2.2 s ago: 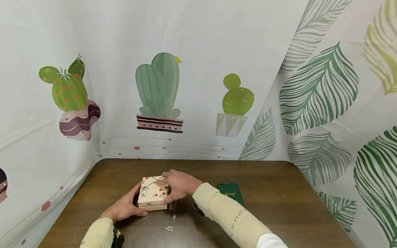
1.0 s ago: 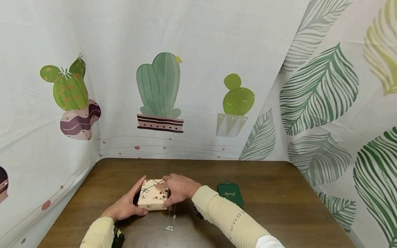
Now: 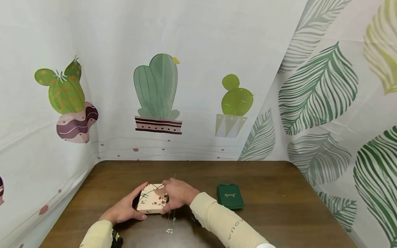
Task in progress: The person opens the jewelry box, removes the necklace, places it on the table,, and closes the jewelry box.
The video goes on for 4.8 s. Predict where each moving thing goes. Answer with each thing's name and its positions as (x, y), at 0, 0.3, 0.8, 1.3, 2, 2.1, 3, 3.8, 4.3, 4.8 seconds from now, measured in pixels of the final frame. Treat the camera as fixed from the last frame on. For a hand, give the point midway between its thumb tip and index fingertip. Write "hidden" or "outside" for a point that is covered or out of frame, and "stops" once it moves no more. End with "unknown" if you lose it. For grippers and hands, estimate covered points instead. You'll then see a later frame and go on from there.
cream floral box lid: (152, 198) (152, 196) (154, 197) (162, 199) stops
left hand: (148, 201) (147, 201) (147, 201) (149, 199) (162, 185) (165, 184) (194, 186) (213, 196) (222, 198) (223, 198)

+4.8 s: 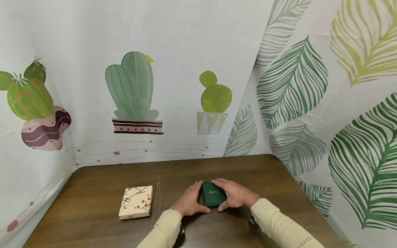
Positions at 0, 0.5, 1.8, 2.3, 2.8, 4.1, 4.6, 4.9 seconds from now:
green box lid with gold lettering: (213, 193) (213, 193) (210, 193) (207, 196) (206, 197) (203, 196) (203, 194) (206, 193)
green jewelry box base: (212, 205) (211, 205) (206, 202) (204, 203) (202, 203) (199, 201) (197, 200) (193, 197)
left hand: (207, 196) (208, 196) (203, 190) (200, 190) (198, 190) stops
right hand: (216, 195) (215, 195) (211, 192) (207, 191) (205, 190) (203, 188) (204, 186) (206, 186)

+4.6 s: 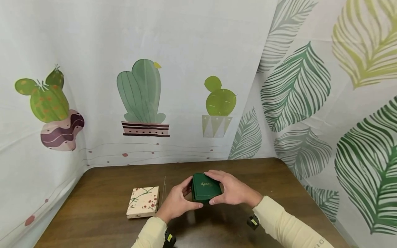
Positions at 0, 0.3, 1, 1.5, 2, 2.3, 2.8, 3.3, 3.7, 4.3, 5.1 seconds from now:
green box lid with gold lettering: (206, 186) (208, 185) (213, 185) (217, 186) (221, 185) (224, 186) (228, 187) (230, 190) (231, 192) (232, 194) (233, 196)
left hand: (200, 190) (200, 191) (196, 193) (194, 194) (193, 197) (193, 197) (193, 198) stops
right hand: (208, 187) (210, 187) (215, 187) (219, 186) (223, 187) (227, 187) (230, 188) (232, 191) (233, 193) (235, 195) (234, 199)

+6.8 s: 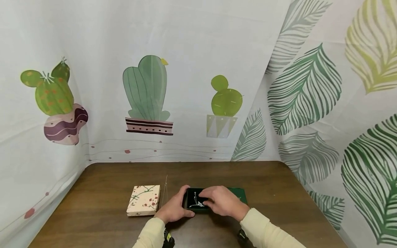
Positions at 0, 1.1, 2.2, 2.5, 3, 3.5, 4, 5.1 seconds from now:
silver necklace with small charms: (197, 202) (196, 201) (198, 199) (198, 199) (199, 196) (200, 192) (201, 187) (202, 179)
right hand: (203, 201) (200, 205) (201, 199) (201, 198) (201, 196) (201, 190) (201, 185) (202, 175)

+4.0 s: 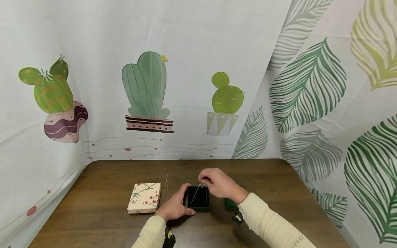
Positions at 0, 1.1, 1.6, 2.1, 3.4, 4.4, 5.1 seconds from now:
silver necklace with small charms: (202, 185) (203, 178) (203, 174) (203, 171) (204, 170) (204, 168) (205, 167)
right hand: (202, 183) (202, 173) (204, 169) (203, 167) (204, 166) (204, 163) (204, 162)

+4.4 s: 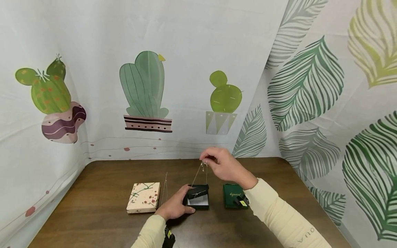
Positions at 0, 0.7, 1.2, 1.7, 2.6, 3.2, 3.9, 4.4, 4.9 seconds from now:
silver necklace with small charms: (203, 167) (203, 166) (204, 164) (203, 164) (202, 165) (206, 165) (206, 166) (207, 162) (214, 158)
left hand: (197, 201) (198, 202) (195, 196) (200, 202) (201, 195) (197, 194) (197, 194) (194, 194) (193, 197)
right hand: (203, 163) (203, 161) (204, 157) (202, 156) (203, 156) (212, 157) (205, 158) (208, 153) (213, 143)

